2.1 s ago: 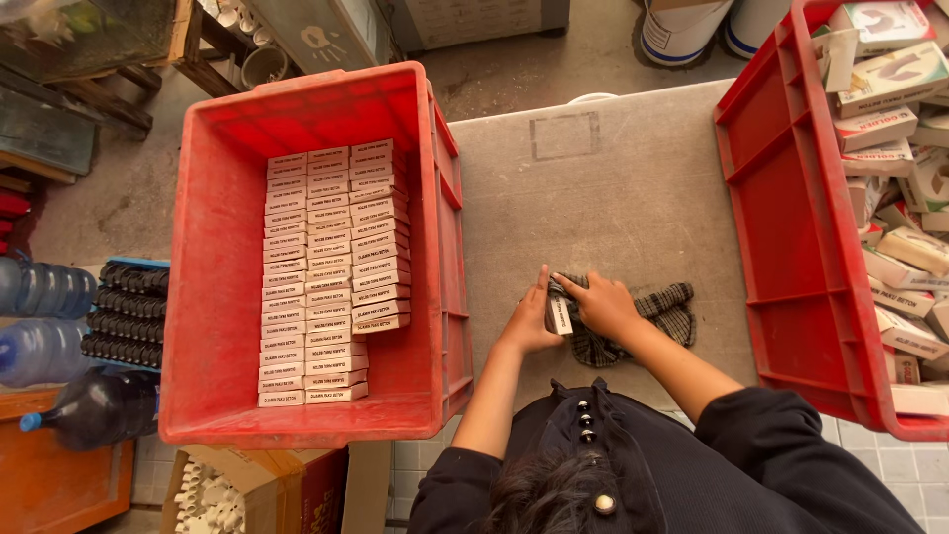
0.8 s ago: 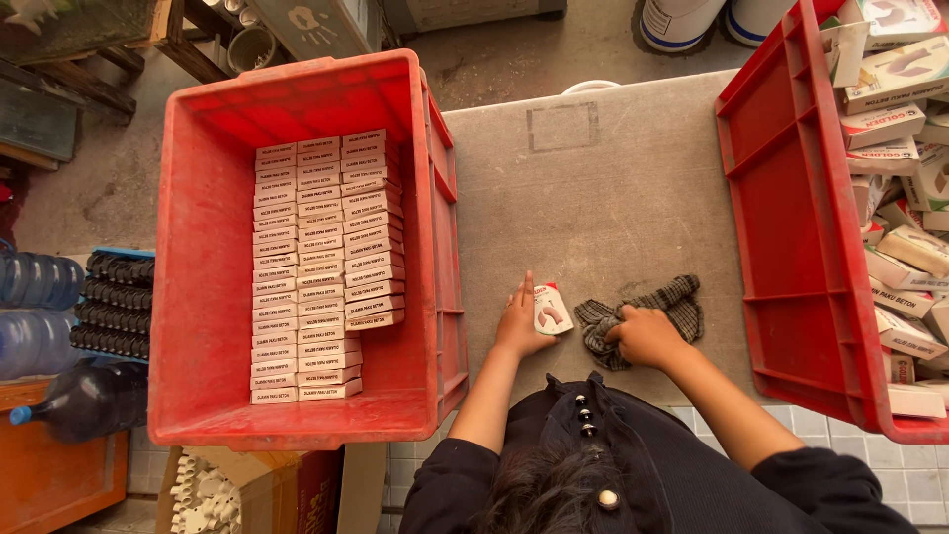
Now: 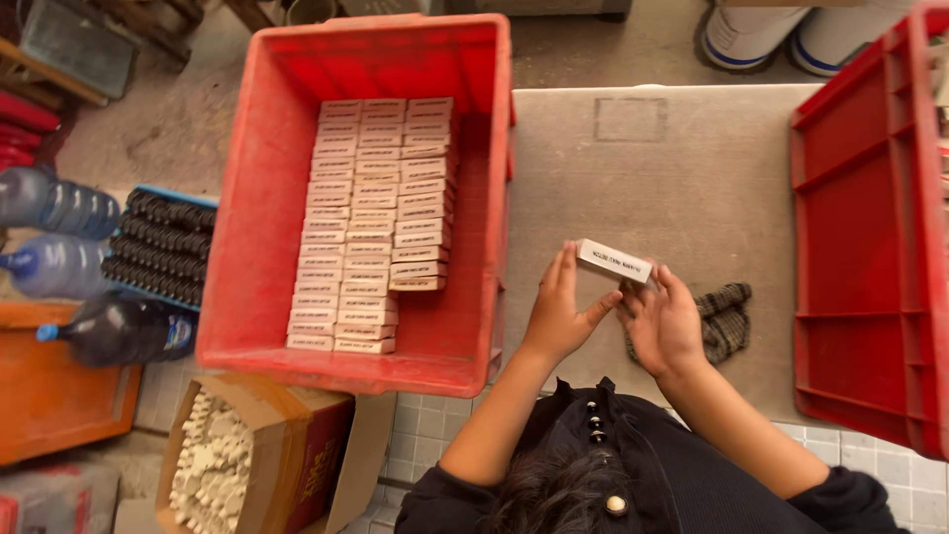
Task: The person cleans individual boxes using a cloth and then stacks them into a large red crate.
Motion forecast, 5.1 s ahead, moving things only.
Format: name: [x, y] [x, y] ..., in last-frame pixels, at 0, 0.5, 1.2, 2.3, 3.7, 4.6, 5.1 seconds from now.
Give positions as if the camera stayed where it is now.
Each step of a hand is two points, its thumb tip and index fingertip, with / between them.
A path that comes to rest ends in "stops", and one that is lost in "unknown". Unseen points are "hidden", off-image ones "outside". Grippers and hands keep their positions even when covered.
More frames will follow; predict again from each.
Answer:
small white cable clip box: [612, 264] [400, 297] [415, 295] stops
left hand: [621, 300]/[572, 244] [373, 268]/[370, 278] [418, 305]/[402, 283] [399, 308]/[417, 249] [391, 306]/[415, 245] [387, 316]/[410, 237] [830, 242]/[807, 222]
right hand: [661, 267]/[643, 258] [403, 271]/[434, 278] [406, 254]/[424, 270] [416, 218]/[420, 232] [410, 163]/[431, 176] [468, 208]/[446, 201] [911, 292]/[852, 263]

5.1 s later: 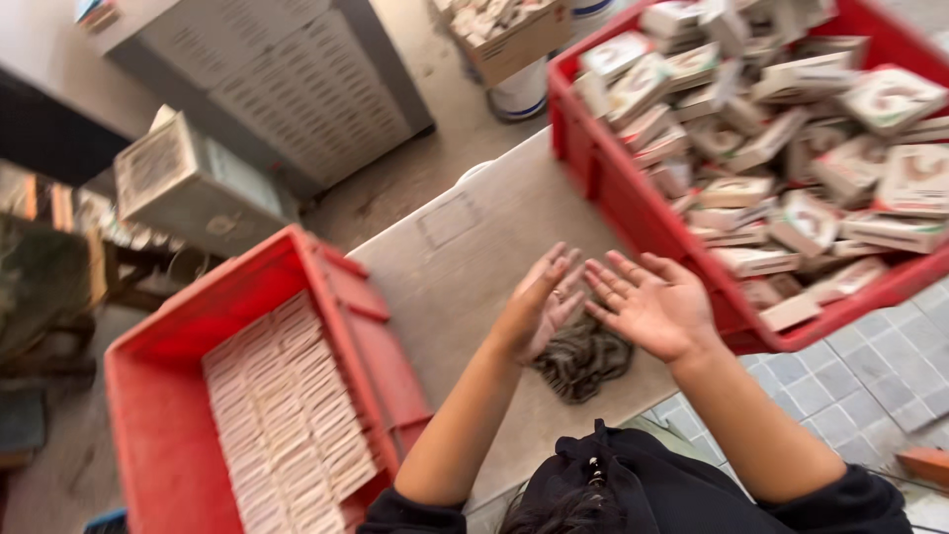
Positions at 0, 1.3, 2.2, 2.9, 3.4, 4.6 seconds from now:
small white cable clip box: hidden [810, 184] [508, 397] [506, 398] [503, 394] [504, 403]
left hand: [561, 263]/[561, 245] [814, 183]/[772, 172] [523, 435]/[473, 376] [518, 436]/[484, 378] [513, 433]/[482, 375] [515, 433]/[471, 371]
right hand: [645, 256]/[610, 253] [817, 233]/[819, 202] [531, 382]/[508, 352] [549, 427]/[517, 418] [543, 432]/[510, 422] [513, 414]/[486, 392]

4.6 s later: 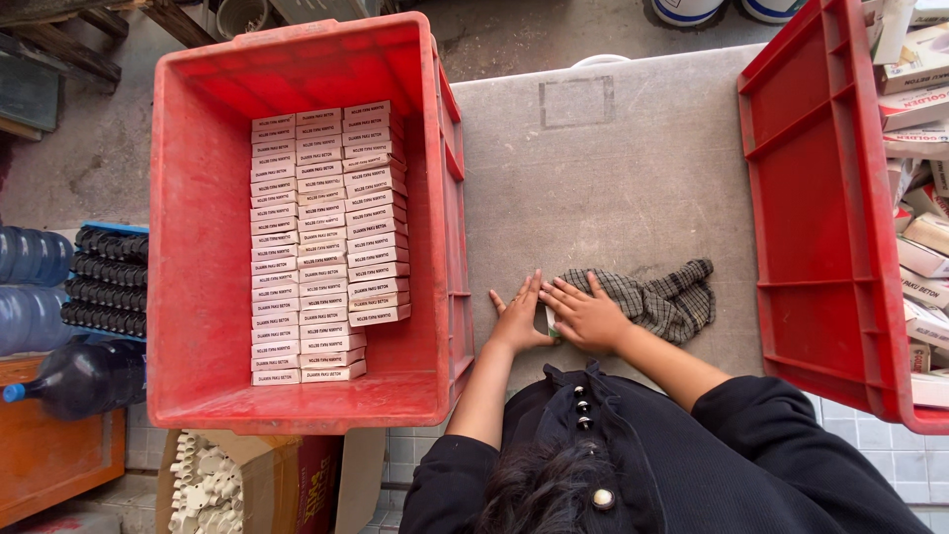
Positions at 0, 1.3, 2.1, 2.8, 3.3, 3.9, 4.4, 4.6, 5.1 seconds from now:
small white cable clip box: [555, 313] [554, 310] [560, 307] [564, 306] [577, 306] [578, 299] stops
left hand: [552, 344]/[536, 269] [553, 343]/[523, 272] [552, 345]/[529, 269] [575, 341]/[567, 265] [581, 338]/[571, 259] stops
right hand: [555, 326]/[539, 294] [557, 317]/[545, 285] [581, 362]/[563, 333] [579, 309]/[571, 282] [578, 324]/[562, 295] [594, 355]/[576, 316] [591, 333]/[576, 292] [605, 351]/[583, 320] [605, 355]/[583, 322]

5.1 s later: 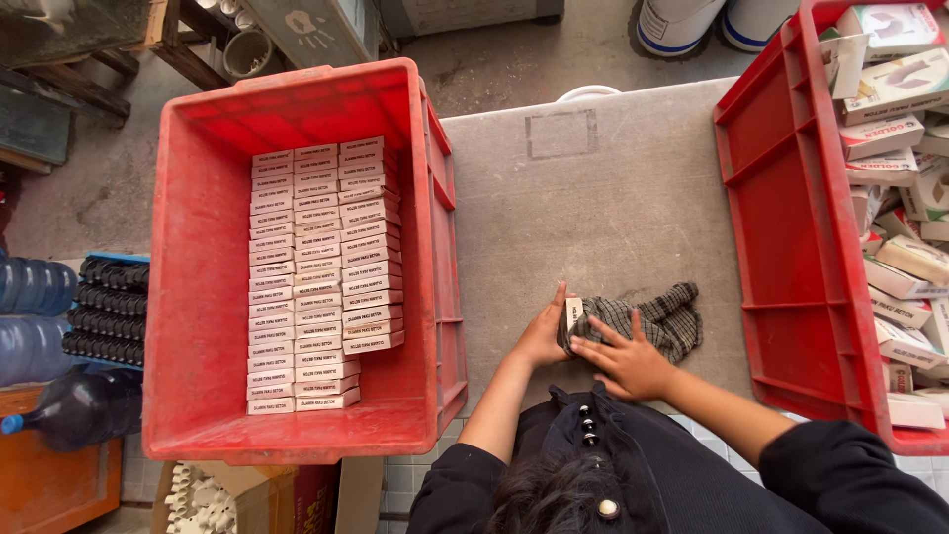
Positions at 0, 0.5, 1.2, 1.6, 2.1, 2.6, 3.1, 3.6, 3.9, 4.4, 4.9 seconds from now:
small white cable clip box: [572, 320] [571, 316] [553, 321] [539, 320] [536, 319] [533, 320] [531, 322] [531, 321] [536, 323] stops
left hand: [576, 356]/[562, 282] [577, 354]/[560, 280] [552, 345]/[551, 280] [546, 353]/[525, 286] [543, 354]/[523, 285] [541, 352]/[521, 288] [535, 354]/[520, 288] [538, 357]/[522, 289] [539, 359]/[518, 292] [545, 355]/[528, 289] [541, 359]/[527, 289]
right hand: [593, 376]/[571, 344] [591, 376]/[570, 344] [602, 307]/[590, 293] [551, 302]/[544, 291] [552, 348]/[539, 322] [556, 350]/[543, 347] [534, 343]/[525, 313] [531, 330]/[532, 297] [572, 358]/[547, 345] [544, 320]/[537, 316] [546, 333]/[536, 304]

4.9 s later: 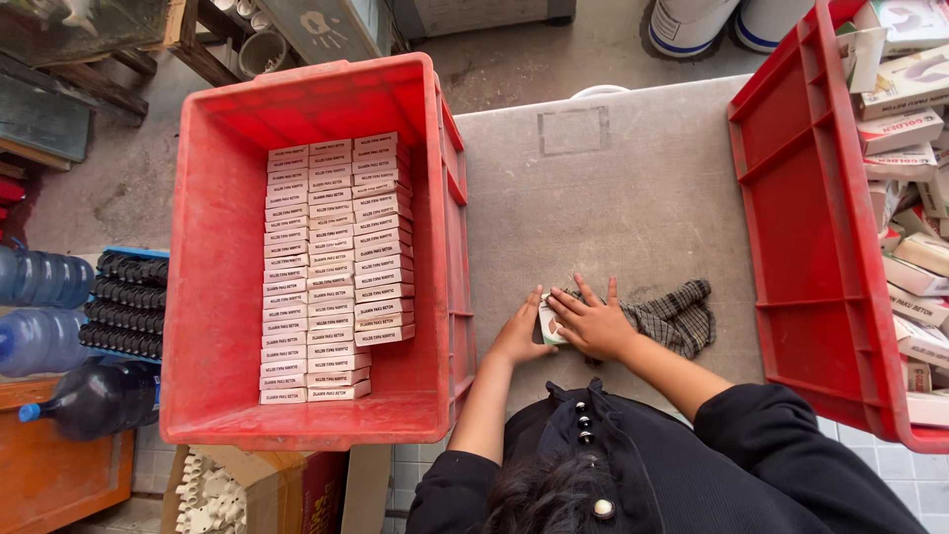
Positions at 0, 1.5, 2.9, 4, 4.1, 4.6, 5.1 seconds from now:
right hand: [558, 330]/[548, 300] [540, 339]/[533, 303] [604, 337]/[579, 324] [576, 344]/[560, 316] [568, 322]/[556, 291] [568, 336]/[556, 307] [583, 341]/[570, 333]

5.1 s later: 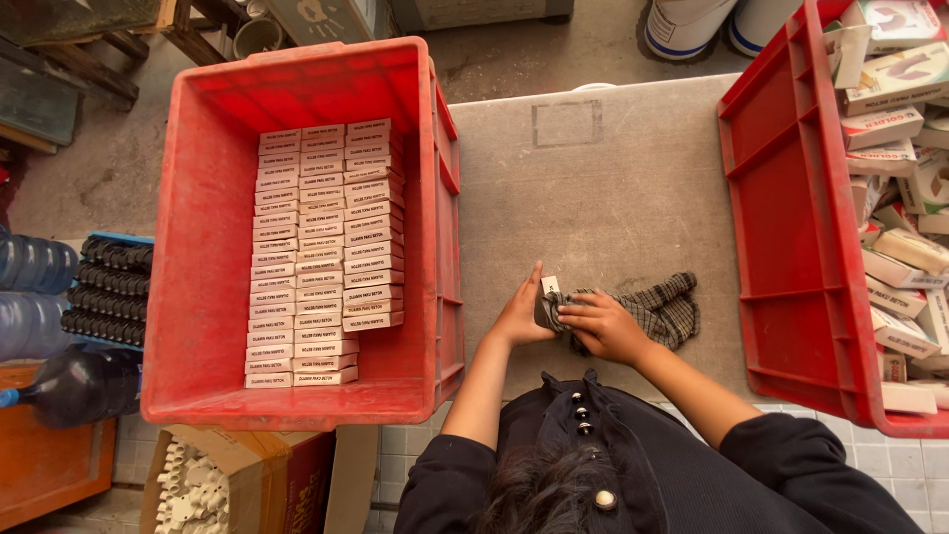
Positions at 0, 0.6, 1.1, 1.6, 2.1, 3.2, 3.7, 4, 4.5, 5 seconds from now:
small white cable clip box: [550, 298] [559, 302] [541, 298] [536, 306] [533, 301] [540, 290] [552, 308] [554, 311] [541, 283] [360, 301]
left hand: [554, 337]/[539, 262] [555, 335]/[544, 260] [538, 336]/[517, 268] [543, 333]/[527, 275] [544, 332]/[527, 274] [544, 330]/[509, 261] [564, 353]/[517, 278] [547, 299]/[513, 277] [529, 297]/[503, 259] [346, 326]/[334, 304]
right hand: [570, 328]/[557, 320] [567, 300]/[554, 283] [564, 319]/[556, 310] [540, 310]/[542, 275] [541, 316]/[542, 281] [540, 325]/[519, 302] [607, 327]/[601, 305] [572, 339]/[576, 330] [566, 293]/[566, 295] [387, 316]/[407, 277]

